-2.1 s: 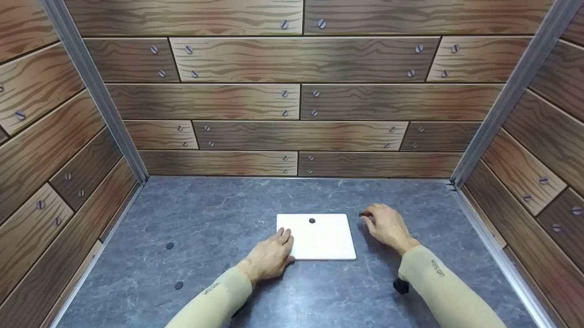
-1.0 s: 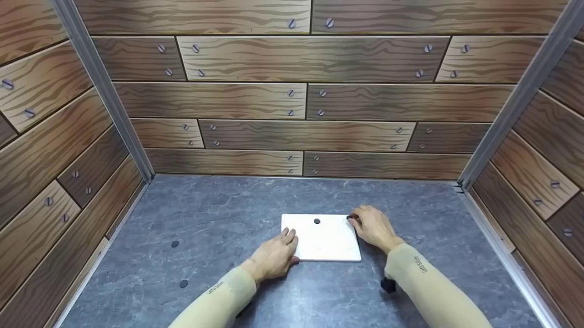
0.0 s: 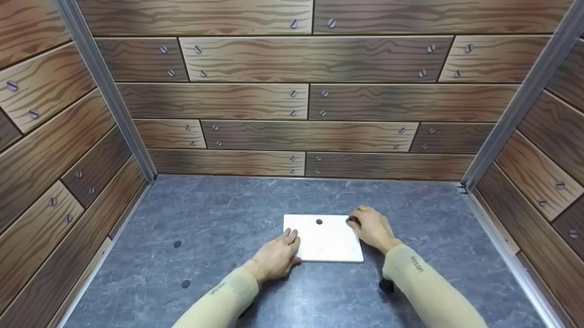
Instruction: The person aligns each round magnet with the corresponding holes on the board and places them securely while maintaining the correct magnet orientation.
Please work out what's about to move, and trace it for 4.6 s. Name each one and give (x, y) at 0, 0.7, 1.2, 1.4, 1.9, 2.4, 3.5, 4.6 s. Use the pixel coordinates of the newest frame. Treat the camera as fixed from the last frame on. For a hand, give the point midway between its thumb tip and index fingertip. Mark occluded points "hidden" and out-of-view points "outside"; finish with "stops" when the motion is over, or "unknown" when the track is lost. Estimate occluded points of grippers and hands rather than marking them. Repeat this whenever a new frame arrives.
right hand: (355, 223) (358, 224) (374, 224) (381, 224) (392, 225) (401, 232) (419, 243) (418, 265)

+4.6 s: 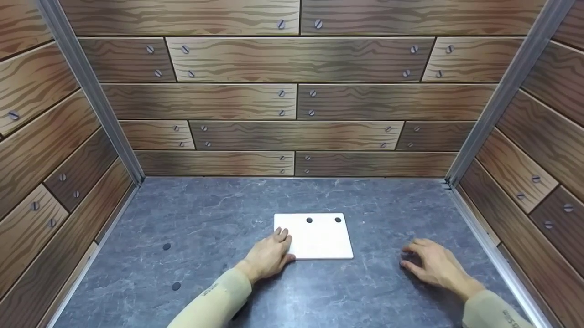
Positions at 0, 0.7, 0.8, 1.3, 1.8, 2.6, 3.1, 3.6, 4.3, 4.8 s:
small round black magnet: (403, 264) (403, 264) (403, 264) (400, 259) (396, 250) (386, 241) (376, 237) (365, 234) (348, 236) (341, 237)
right hand: (406, 259) (405, 266) (405, 266) (406, 262) (402, 253) (390, 244) (381, 240) (371, 238) (355, 239) (348, 241)

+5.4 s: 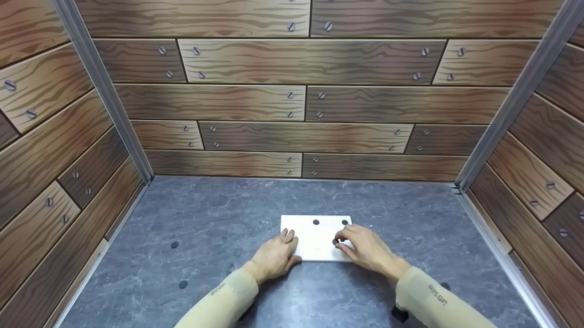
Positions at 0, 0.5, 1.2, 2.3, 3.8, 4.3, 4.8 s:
small round black magnet: (336, 241) (326, 246) (323, 248) (319, 251) stops
right hand: (343, 245) (333, 249) (328, 252) (327, 252) (342, 251) (349, 249) (355, 246)

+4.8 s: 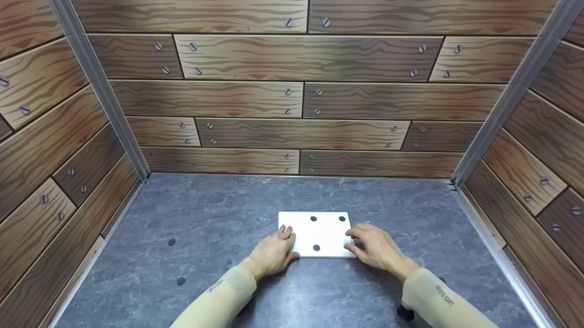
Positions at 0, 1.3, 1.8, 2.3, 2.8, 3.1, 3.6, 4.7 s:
right hand: (352, 242) (371, 243) (378, 246) (384, 243) (392, 243) (397, 242) (408, 249) (431, 262)

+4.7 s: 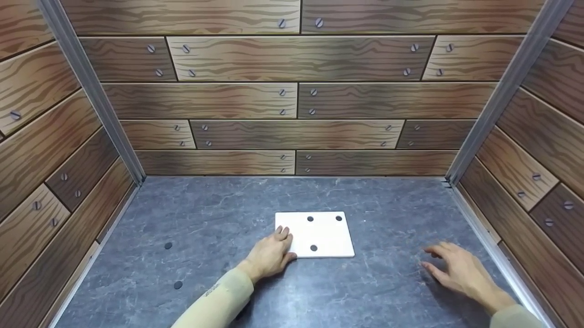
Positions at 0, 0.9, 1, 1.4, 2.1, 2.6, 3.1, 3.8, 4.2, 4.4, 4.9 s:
small round black magnet: hidden (437, 278) (437, 278) (437, 278) (436, 276) (433, 269) (422, 257) (398, 250) (386, 248) (383, 247) (371, 246)
right hand: (427, 259) (444, 277) (443, 279) (440, 280) (438, 280) (438, 273) (427, 259) (403, 253) (392, 250) (389, 249) (378, 248)

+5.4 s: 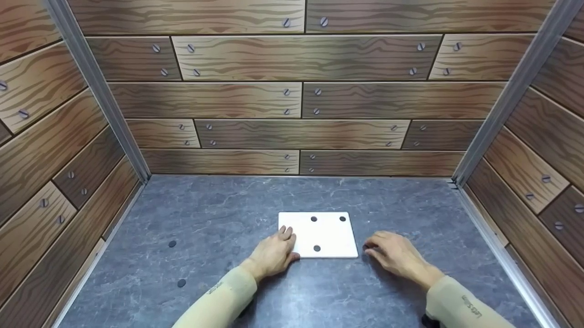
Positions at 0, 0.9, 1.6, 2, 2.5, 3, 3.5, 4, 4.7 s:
small round black magnet: (365, 248) (353, 248) (350, 247) (349, 247) (348, 247) (349, 248) (349, 248) hidden hidden
right hand: (371, 251) (359, 251) (356, 250) (356, 250) (357, 250) (358, 245) (350, 246) (343, 247) (342, 245)

